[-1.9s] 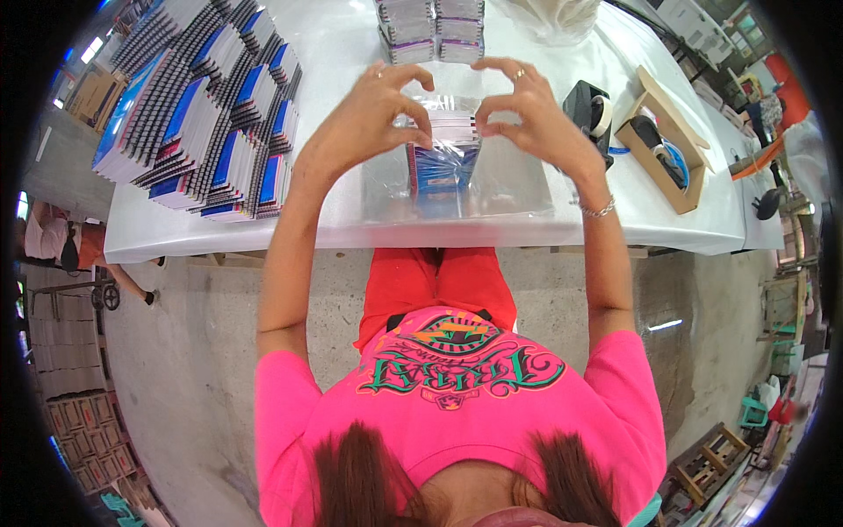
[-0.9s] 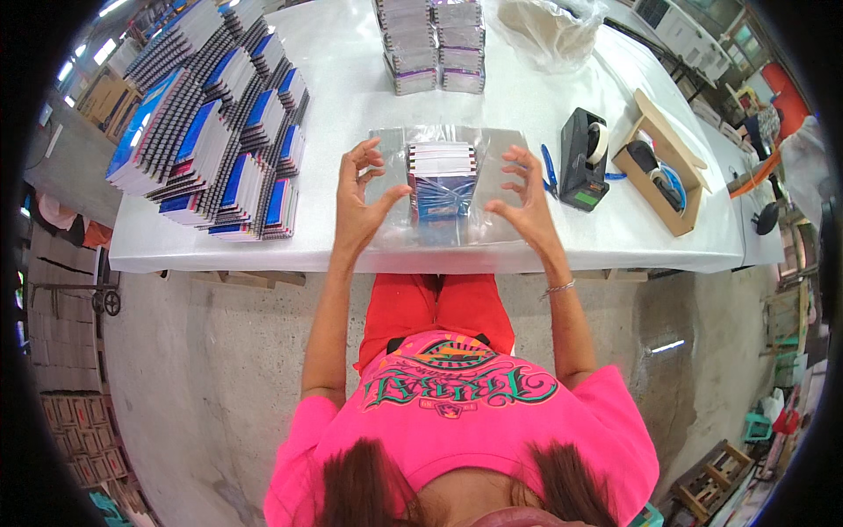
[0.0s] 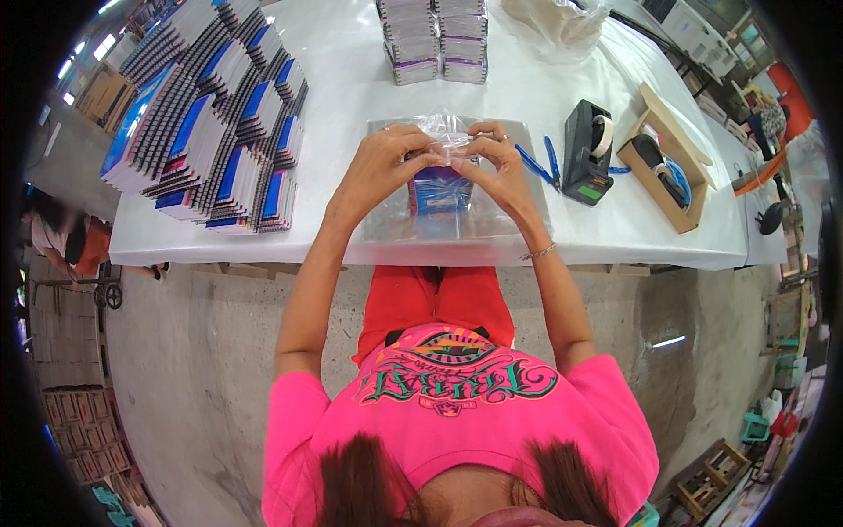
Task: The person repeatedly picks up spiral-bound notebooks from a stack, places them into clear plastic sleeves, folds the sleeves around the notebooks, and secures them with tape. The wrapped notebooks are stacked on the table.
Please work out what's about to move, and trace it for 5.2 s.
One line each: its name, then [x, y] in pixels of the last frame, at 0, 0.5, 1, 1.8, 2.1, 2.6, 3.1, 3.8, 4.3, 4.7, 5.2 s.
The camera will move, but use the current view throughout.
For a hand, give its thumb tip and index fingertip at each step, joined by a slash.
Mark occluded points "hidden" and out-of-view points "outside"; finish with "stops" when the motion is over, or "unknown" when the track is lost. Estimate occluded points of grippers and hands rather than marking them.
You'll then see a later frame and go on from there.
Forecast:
left hand: [437, 162]/[438, 153] [438, 155]/[437, 144] [435, 132]/[425, 105] [437, 145]/[434, 137] [435, 147]/[435, 142] [433, 164]/[436, 147] [434, 173]/[439, 157] [445, 171]/[448, 162] stops
right hand: [456, 166]/[457, 154] [458, 149]/[464, 118] [455, 145]/[443, 127] [454, 142]/[447, 133] [453, 154]/[446, 135] [449, 177]/[451, 148] [465, 170]/[472, 150] [618, 165]/[614, 175] [614, 220]/[613, 225] [505, 164]/[501, 178] [456, 160]/[463, 179]

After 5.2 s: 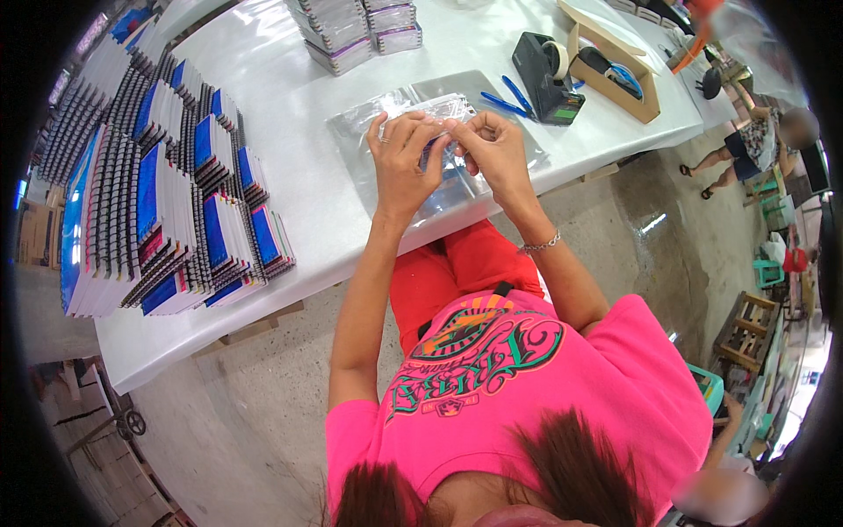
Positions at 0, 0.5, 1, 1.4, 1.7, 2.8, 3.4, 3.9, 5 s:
plastic-wrapped bundle of spiral notebooks: [437, 134] [443, 134] [454, 140] [452, 140] [450, 136] outside outside stops
left hand: [444, 139]/[443, 129] [443, 143]/[446, 122] [429, 144]/[436, 115] [430, 148]/[436, 118] [436, 149]/[430, 111] [353, 187]/[352, 175] [359, 187]/[364, 178] [363, 185]/[366, 175] [347, 186]/[355, 177]
right hand: [450, 122]/[461, 138] [452, 125]/[462, 142] [443, 131]/[456, 144] [435, 137]/[458, 145] [443, 153]/[477, 132] outside outside outside unknown

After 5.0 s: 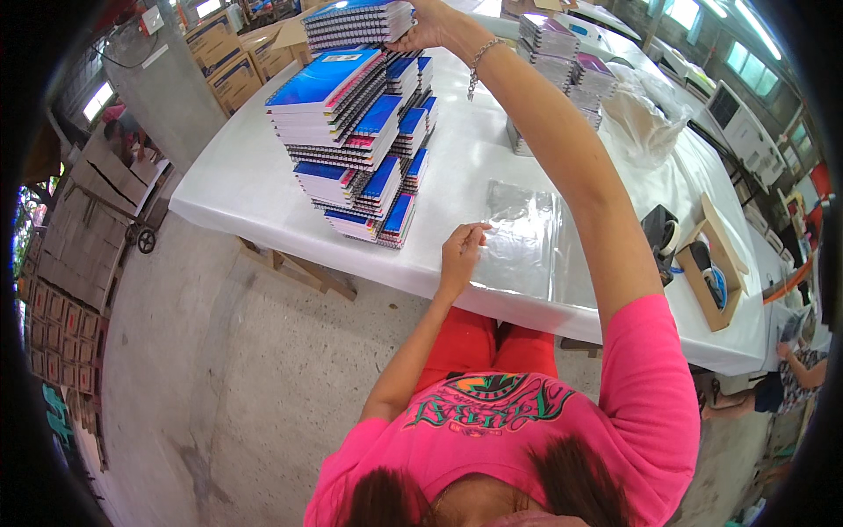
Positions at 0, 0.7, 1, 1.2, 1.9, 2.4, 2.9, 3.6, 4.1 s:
bundle of blue spiral notebooks: [360, 24] [506, 72] [559, 176] [557, 219] [558, 237] [563, 234] [559, 238] stops
left hand: [478, 230]/[487, 230] [496, 100]/[484, 89] [564, 190]/[542, 166] [561, 237]/[543, 201] [548, 259]/[537, 210] [559, 235]/[547, 219] [556, 236]/[547, 239] stops
right hand: outside/[368, 7] [549, 81]/[560, 73] [579, 212]/[608, 189] [575, 251]/[602, 208] [562, 259]/[579, 220] [576, 237]/[581, 224] [570, 237]/[566, 245] [571, 234]/[562, 239] [573, 230]/[562, 235]

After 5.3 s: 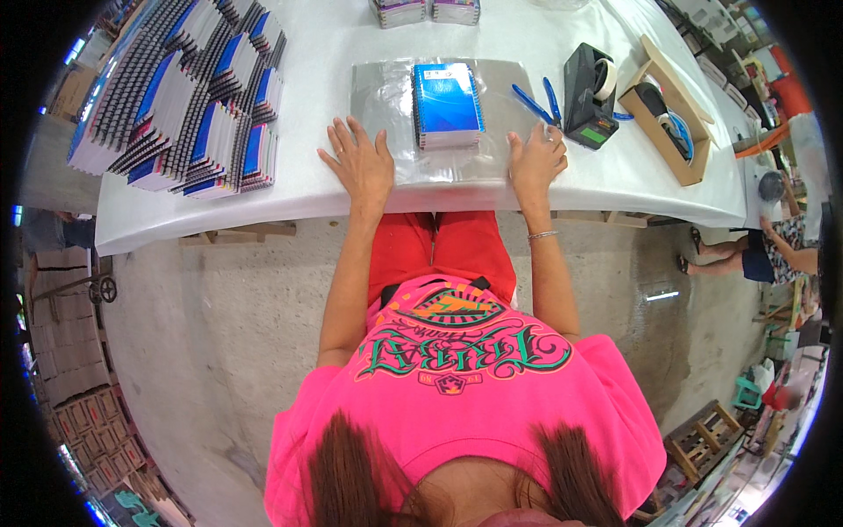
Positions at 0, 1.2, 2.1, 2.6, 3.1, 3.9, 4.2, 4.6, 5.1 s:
left hand: [381, 133]/[348, 119] [492, 172]/[490, 157] [540, 164]/[530, 157] [521, 144]/[513, 147] [522, 143]/[513, 139] [469, 153]/[498, 162] [408, 154]/[405, 149] [393, 148]/[382, 144] [381, 149]/[371, 138]
right hand: [512, 137]/[538, 125] [537, 133]/[542, 122] [545, 106]/[548, 103] [547, 104]/[550, 99] [535, 102]/[540, 100] [539, 133]/[550, 112] [536, 145]/[553, 110] [543, 140]/[550, 109] [542, 138]/[543, 114]

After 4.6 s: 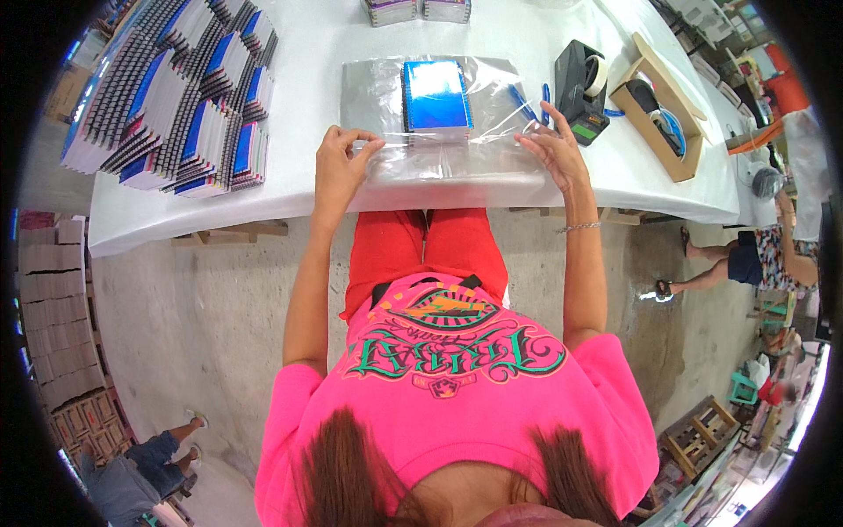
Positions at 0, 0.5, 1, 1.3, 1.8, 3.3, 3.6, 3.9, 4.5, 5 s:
left hand: [382, 145]/[371, 141] [370, 146]/[360, 135] [370, 136]/[354, 132] [377, 116]/[337, 89] [388, 99]/[372, 81] [421, 70]/[410, 73] [423, 78]/[412, 76] [423, 84]/[415, 81] [422, 118]/[422, 77] [438, 129]/[436, 77]
right hand: [533, 136]/[540, 106] [532, 134]/[533, 110] [513, 121]/[520, 86] [509, 105]/[529, 85] [499, 88]/[499, 90] [447, 78]/[451, 85] stops

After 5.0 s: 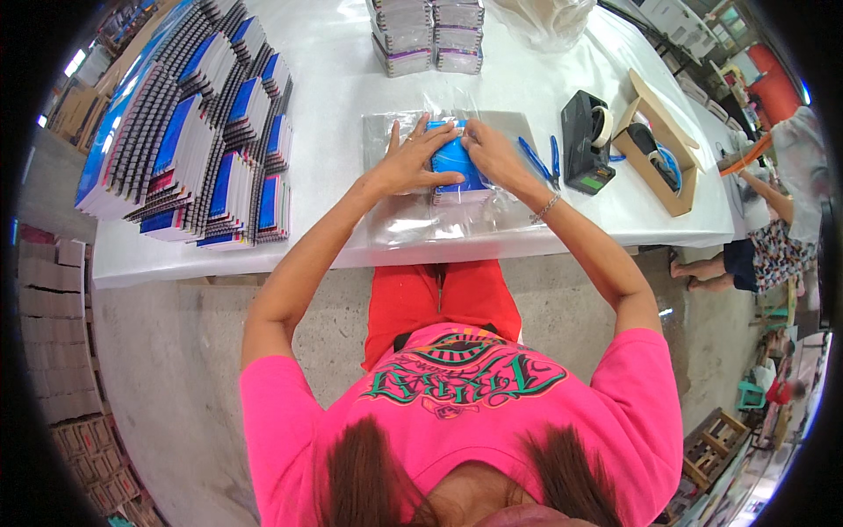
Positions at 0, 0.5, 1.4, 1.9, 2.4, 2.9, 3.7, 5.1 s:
left hand: [459, 187]/[454, 133] [472, 191]/[458, 135] [470, 177]/[452, 121] [454, 169]/[445, 141] [456, 168]/[447, 141] [457, 169]/[448, 142] [459, 170]/[448, 139] [459, 144]/[428, 125]
right hand: [465, 140]/[466, 135] [463, 141]/[466, 140] [459, 174]/[453, 133] [512, 138]/[520, 110] [609, 154]/[607, 165] [621, 170]/[616, 173] [480, 142]/[489, 148] [479, 145]/[488, 123]

